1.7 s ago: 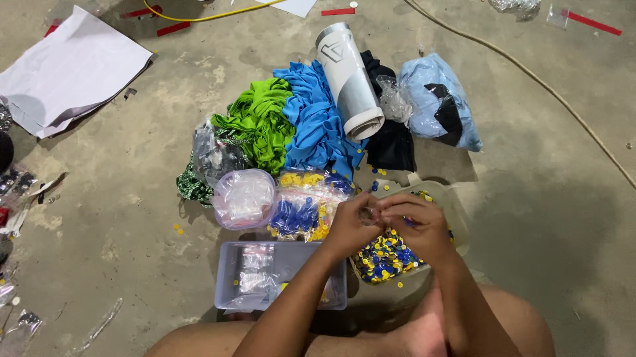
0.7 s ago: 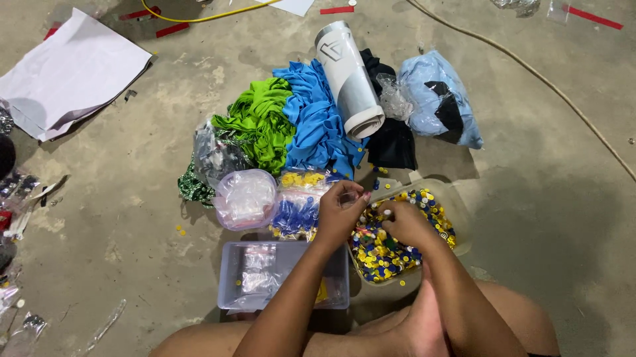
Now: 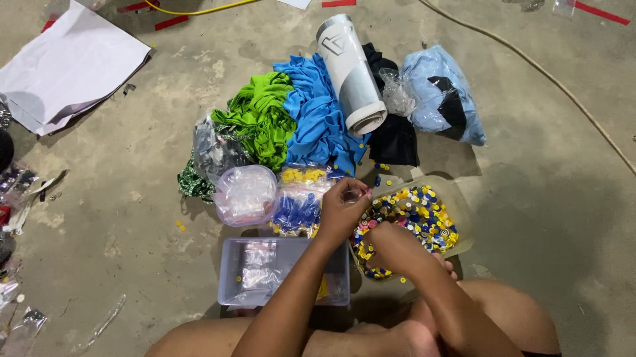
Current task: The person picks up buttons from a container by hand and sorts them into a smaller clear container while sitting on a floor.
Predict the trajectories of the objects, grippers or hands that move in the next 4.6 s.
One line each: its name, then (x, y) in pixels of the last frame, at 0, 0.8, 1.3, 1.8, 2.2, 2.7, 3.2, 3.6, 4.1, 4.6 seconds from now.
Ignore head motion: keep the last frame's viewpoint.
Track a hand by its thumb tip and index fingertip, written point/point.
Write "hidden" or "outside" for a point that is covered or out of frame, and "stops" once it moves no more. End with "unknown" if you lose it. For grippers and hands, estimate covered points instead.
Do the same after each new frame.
small clear zip bag with yellow buttons: (353, 197) (353, 200) (370, 212) (348, 196) (350, 196) (353, 200) (363, 207) (356, 200) (357, 201) (374, 211)
left hand: (369, 197)/(366, 189) (371, 202)/(366, 193) (389, 219)/(386, 208) (365, 196)/(360, 185) (369, 197)/(363, 187) (373, 204)/(368, 195) (381, 211)/(376, 199) (375, 204)/(369, 195) (375, 204)/(370, 195) (390, 223)/(387, 207)
right hand: (370, 264)/(371, 249) (385, 218)/(384, 212) (379, 212)/(384, 201) (364, 245)/(362, 235) (368, 239)/(368, 236) (384, 207)/(379, 204) (385, 208)/(382, 207) (373, 252)/(369, 242) (376, 244)/(376, 239) (381, 210)/(379, 206)

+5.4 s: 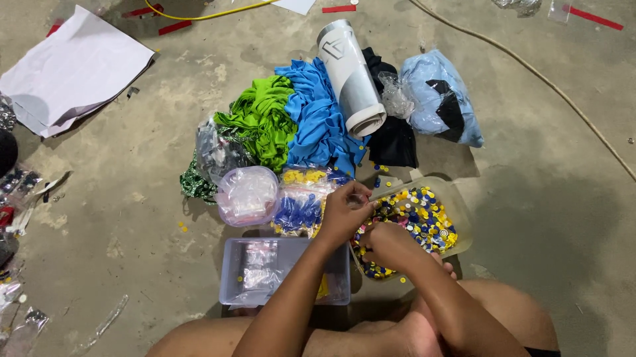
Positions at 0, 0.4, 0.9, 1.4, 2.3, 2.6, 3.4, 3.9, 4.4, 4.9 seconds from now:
small clear zip bag with yellow buttons: (357, 200) (360, 203) (356, 201) (368, 208) (360, 203) (359, 202) (357, 201) (357, 202) (360, 207) (360, 206)
left hand: (375, 206)/(370, 195) (376, 207)/(372, 197) (374, 206)/(370, 196) (383, 217)/(379, 203) (376, 209)/(372, 197) (374, 208)/(370, 196) (375, 205)/(370, 195) (377, 208)/(371, 197) stops
right hand: (363, 259)/(366, 247) (366, 253)/(370, 252) (372, 229)/(367, 231) (384, 204)/(381, 198) (378, 257)/(367, 244) (375, 258)/(367, 244) (406, 223)/(413, 198) (427, 225)/(419, 221) (401, 229)/(403, 221) (417, 231)/(425, 214)

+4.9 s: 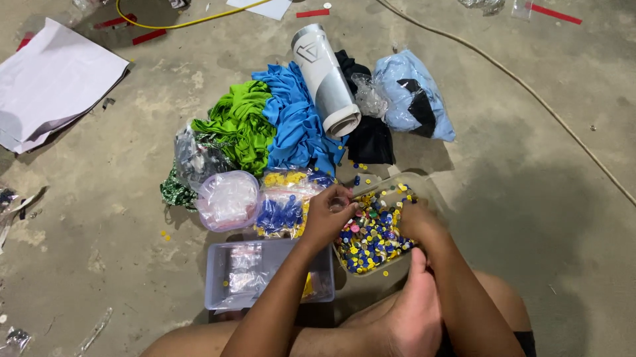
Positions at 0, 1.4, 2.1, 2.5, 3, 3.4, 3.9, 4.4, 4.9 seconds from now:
small clear zip bag with yellow buttons: (339, 204) (340, 204) (343, 206) (356, 215) (338, 203) (339, 201) (336, 208) (349, 211) (351, 213)
left hand: (358, 207)/(353, 198) (357, 206)/(353, 198) (359, 211)/(355, 200) (372, 221)/(371, 215) (356, 206)/(351, 195) (357, 208)/(350, 192) (341, 198)/(333, 181) (363, 225)/(363, 203) (368, 227)/(364, 194)
right hand: (399, 226)/(406, 209) (368, 228)/(370, 223) (384, 215)/(384, 209) (364, 220)/(354, 204) (375, 234)/(371, 228) (362, 237)/(366, 226) (368, 226)/(366, 221) (376, 195)/(374, 191) (359, 217)/(355, 214)

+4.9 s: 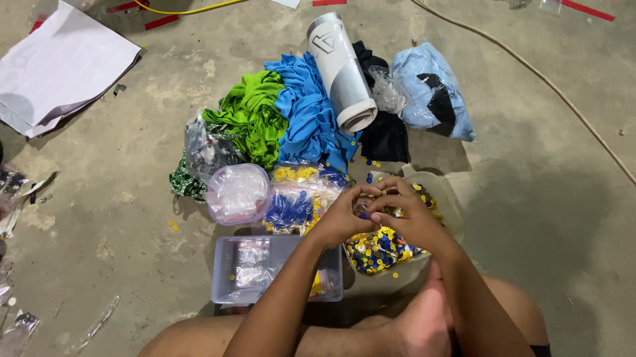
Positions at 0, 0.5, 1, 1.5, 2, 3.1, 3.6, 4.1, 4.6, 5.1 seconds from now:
small clear zip bag with yellow buttons: (364, 211) (369, 218) (369, 215) (369, 218) (365, 215) (351, 210) (298, 203) (299, 175) stops
left hand: (381, 226)/(378, 192) (375, 192)/(382, 196) (385, 193)/(381, 195) (372, 197)/(371, 202) (357, 195)/(362, 200) (352, 220)/(346, 212) (277, 208)/(275, 204) (267, 205)/(269, 203) (265, 207)/(269, 206) (336, 210)/(346, 210)
right hand: (372, 216)/(369, 212) (378, 203)/(374, 198) (379, 196)/(385, 183) (378, 196)/(387, 191) (377, 193)/(380, 186) (350, 225)/(353, 215) (302, 218)/(304, 212) (275, 267)/(275, 264) (275, 264)/(277, 268) (387, 251)/(349, 229)

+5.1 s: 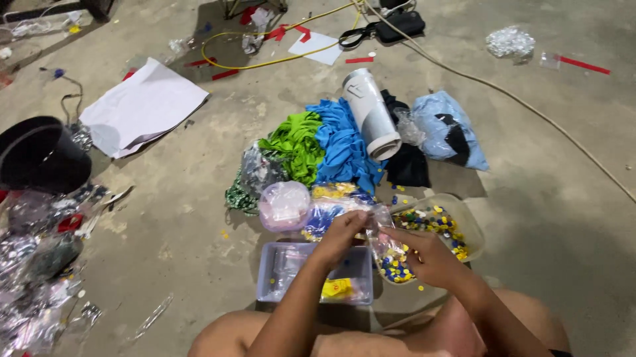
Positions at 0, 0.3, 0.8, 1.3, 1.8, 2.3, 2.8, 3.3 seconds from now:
small empty clear zip bag: (379, 228) (387, 233) (391, 236) (389, 232) (389, 229) (392, 228) (391, 228) (386, 213)
left hand: (368, 213)/(375, 217) (378, 213)/(381, 214) (400, 224)/(387, 218) (396, 234)/(387, 221) (397, 231)/(392, 225) (402, 229)/(394, 223) (406, 239)/(400, 222) (402, 220)/(389, 200)
right hand: (410, 250)/(379, 228) (420, 246)/(395, 228) (403, 224)/(402, 216) (394, 223)/(395, 219) (397, 218)/(400, 220) (398, 221)/(397, 227) (395, 233)/(390, 236) (407, 250)/(410, 240)

